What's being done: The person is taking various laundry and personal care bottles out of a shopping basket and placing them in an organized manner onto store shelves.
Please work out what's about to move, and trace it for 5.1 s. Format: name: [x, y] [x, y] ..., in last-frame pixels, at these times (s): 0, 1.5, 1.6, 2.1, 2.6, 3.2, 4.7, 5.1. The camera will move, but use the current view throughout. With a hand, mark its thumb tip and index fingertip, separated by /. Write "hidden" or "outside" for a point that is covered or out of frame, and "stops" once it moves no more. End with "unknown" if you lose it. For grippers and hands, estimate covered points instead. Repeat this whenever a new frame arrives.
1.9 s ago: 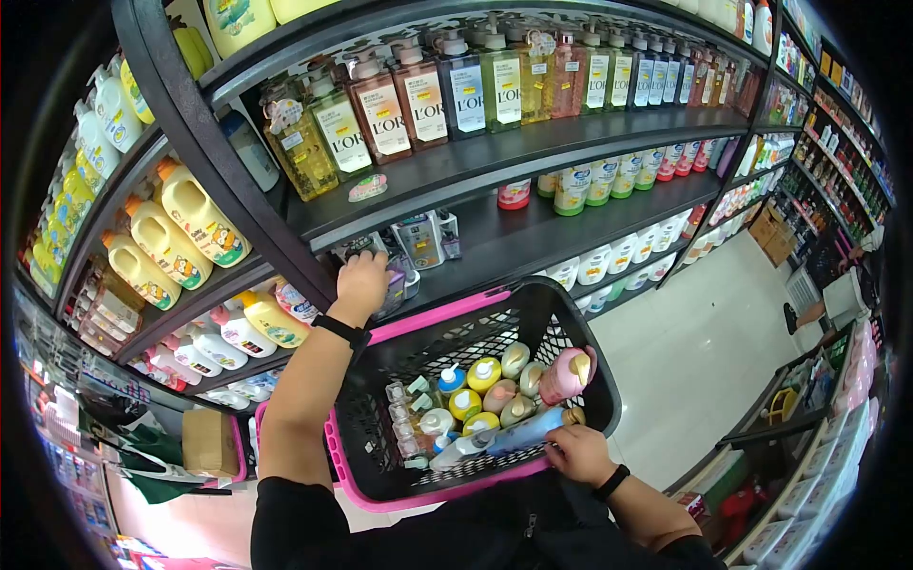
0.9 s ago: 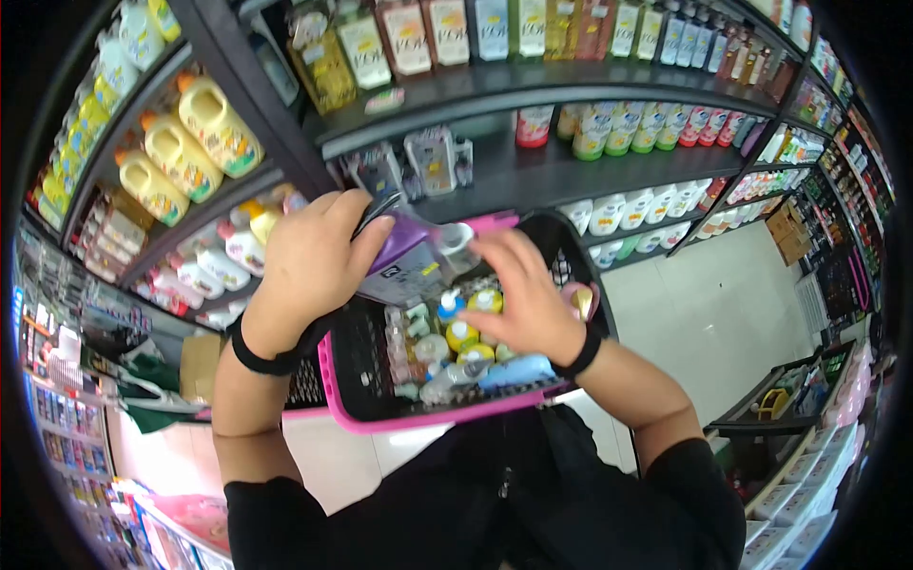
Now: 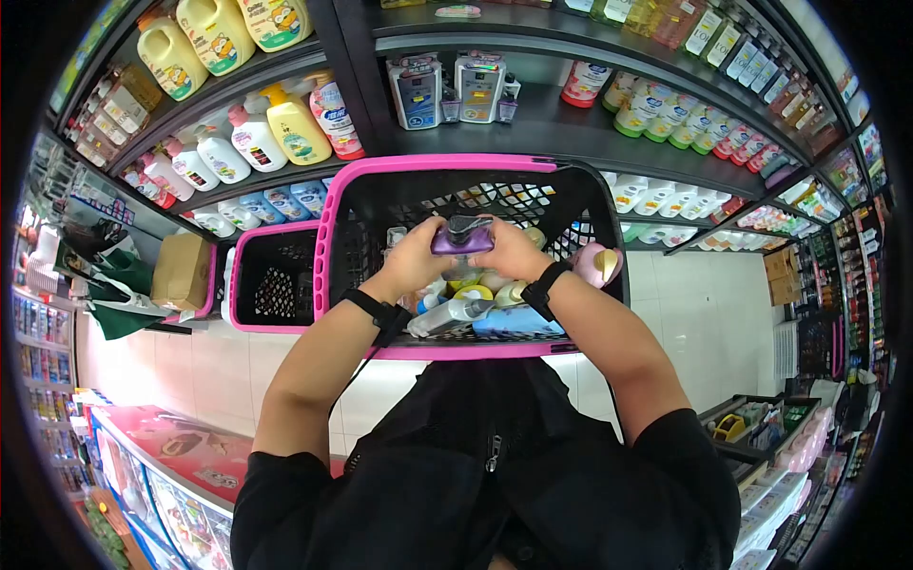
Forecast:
purple pump bottle pack: [462, 242] [458, 286] [458, 286] [458, 286] [458, 286] hidden [450, 252] [450, 246]
left hand: [452, 263]/[445, 223] [443, 338]/[443, 303] [440, 352]/[443, 318] [424, 349]/[417, 318] [427, 346]/[404, 347] [415, 320]/[402, 327] [452, 287]/[449, 240] [438, 255]/[438, 206]
right hand: [471, 265]/[473, 228] [532, 337]/[541, 326] [533, 332]/[542, 325] [531, 331]/[539, 330] [507, 346]/[511, 331] [451, 297]/[439, 284] [463, 267]/[467, 232] [491, 244]/[470, 164]

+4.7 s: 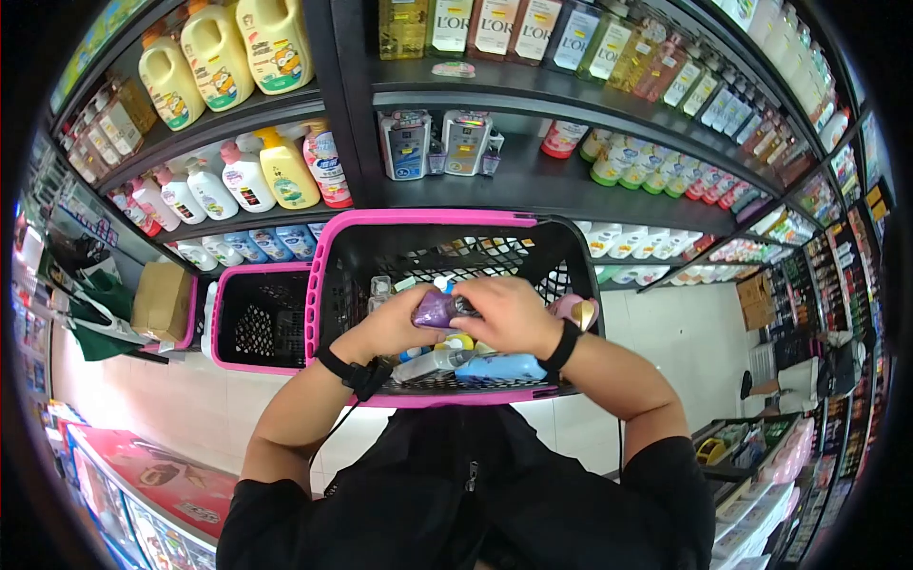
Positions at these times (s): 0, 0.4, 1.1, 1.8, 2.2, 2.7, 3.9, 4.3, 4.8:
purple pump bottle pack: [439, 308] [444, 307] [445, 301] [463, 252] [431, 162] [408, 165] stops
left hand: [443, 342]/[440, 298] [438, 319]/[434, 270] [427, 289]/[425, 248] [379, 259]/[392, 250] [361, 310]/[364, 310] [386, 196]/[383, 190] [397, 211]/[396, 199] [406, 357]/[410, 335] [400, 376]/[398, 351]
right hand: [456, 326]/[460, 294] [489, 313]/[468, 236] [461, 337]/[456, 269] [479, 278]/[477, 220] [443, 176]/[450, 137] [415, 172]/[420, 149] [441, 166]/[448, 140] [452, 366]/[430, 339] [446, 370]/[438, 354]

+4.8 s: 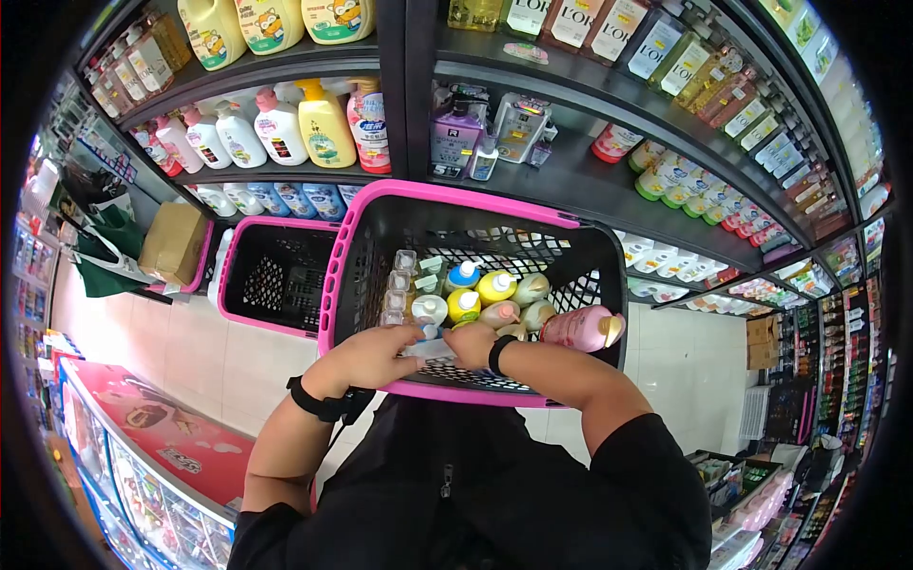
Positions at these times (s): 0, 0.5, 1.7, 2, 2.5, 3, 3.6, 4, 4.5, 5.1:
white rectangular pump bottle pack: [431, 348] [442, 318] [566, 190] [553, 163] [535, 157] stops
blue bottle with gold pump: [516, 365] [516, 365] [516, 365] [516, 365] [516, 365] [516, 365] [516, 365] [516, 365] [516, 365] [542, 365]
left hand: [419, 366]/[420, 338] [437, 342]/[435, 301] [518, 224]/[504, 186] [503, 186]/[495, 177] [514, 184]/[507, 178] [517, 183]/[510, 177] [512, 186]/[504, 182] [513, 209]/[508, 198] [519, 344]/[525, 334] [536, 379]/[562, 354]
right hand: [460, 360]/[454, 342] [461, 336]/[460, 307] [583, 217]/[591, 174] [565, 177]/[572, 148] [547, 168]/[546, 156] [540, 166]/[539, 153] [569, 170]/[577, 151] [615, 302]/[620, 288] [608, 379]/[621, 365] [600, 387]/[609, 377]

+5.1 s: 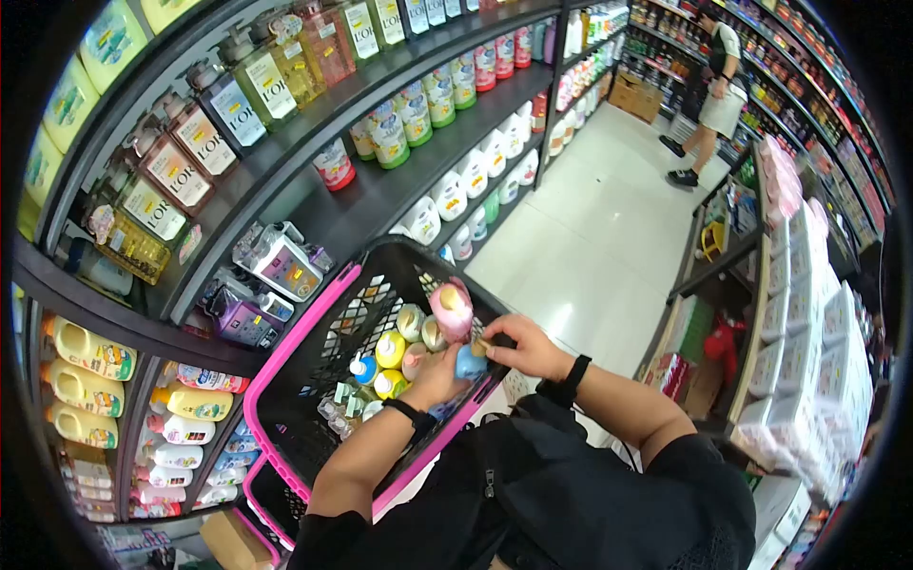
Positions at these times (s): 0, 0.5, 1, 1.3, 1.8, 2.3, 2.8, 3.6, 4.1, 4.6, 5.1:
blue bottle with gold pump: [469, 362] [465, 365] [415, 377] [393, 362] [515, 248] [564, 160] [509, 137] [477, 114] [423, 144] [407, 146] [406, 145]
left hand: [467, 384]/[461, 347] [477, 381]/[466, 345] [426, 389]/[391, 350] [374, 373]/[325, 337] [548, 236]/[482, 196] [577, 132]/[536, 121] [537, 150]/[504, 139] [464, 135]/[448, 110] [425, 162]/[400, 146] [418, 165]/[395, 154] [421, 169]/[398, 160]
right hand: [487, 354]/[488, 337] [514, 333]/[503, 329] [513, 320]/[501, 316] [499, 315]/[480, 305] [561, 260]/[500, 210] [581, 156]/[552, 136] [520, 121]/[500, 115] [481, 92]/[462, 92] [435, 143]/[421, 117] [407, 138]/[401, 125] [405, 135]/[399, 122]

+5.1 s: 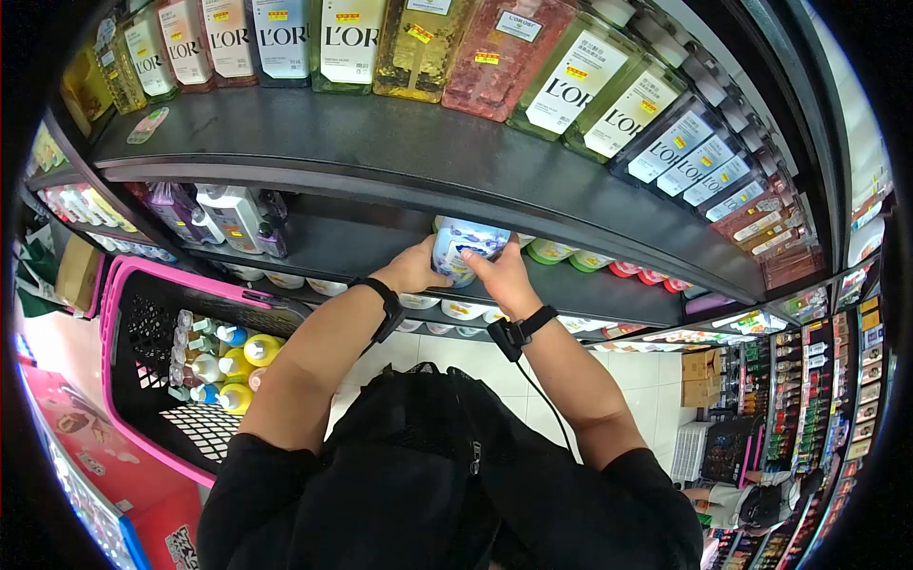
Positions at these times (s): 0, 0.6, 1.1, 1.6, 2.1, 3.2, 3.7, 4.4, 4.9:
pink bottle with gold pump: [283, 409] [283, 409] [283, 409] [296, 420] [280, 410] [428, 338] [521, 334] [516, 273] [526, 273]
left hand: [448, 286]/[448, 245] [422, 299]/[414, 255] [266, 415]/[255, 391] [295, 446]/[274, 429] [258, 401]/[245, 401] [458, 342]/[450, 320] [532, 321]/[539, 282] [530, 308]/[517, 272] [527, 297]/[510, 267]
right hand: [464, 253]/[488, 225] [476, 284]/[505, 256] [470, 337]/[475, 319] [440, 342]/[444, 321] [443, 342]/[449, 321] [435, 390]/[444, 301] [540, 364]/[555, 313] [541, 293]/[550, 253] [545, 285]/[545, 262]

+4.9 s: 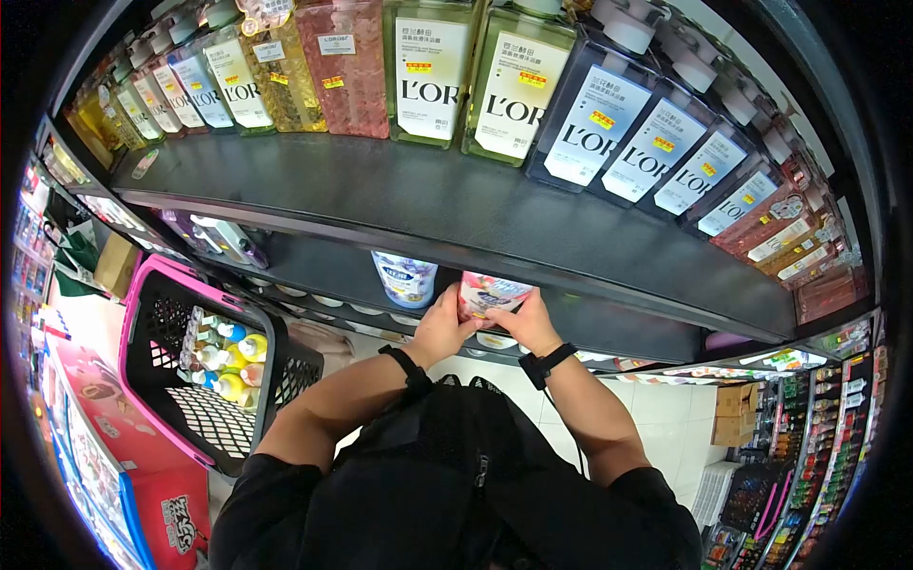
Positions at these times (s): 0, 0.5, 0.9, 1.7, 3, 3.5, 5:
pink bottle with gold pump: [492, 296] [481, 292] [476, 289] [472, 290] [490, 277] stops
cream bottle with gold pump: [180, 404] [180, 404] [180, 404] [180, 404] [180, 404] [219, 413] [104, 403]
left hand: [480, 322]/[464, 289] [468, 316]/[456, 295] [463, 317]/[452, 292] [466, 324]/[451, 292] [236, 377]/[235, 361] [263, 421]/[260, 418] [152, 407]/[142, 396]
right hand: [486, 311]/[493, 285] [476, 310]/[491, 284] [474, 309]/[486, 282] [472, 310]/[485, 283] [497, 353]/[517, 337] [503, 443]/[517, 430] [324, 366]/[325, 330]

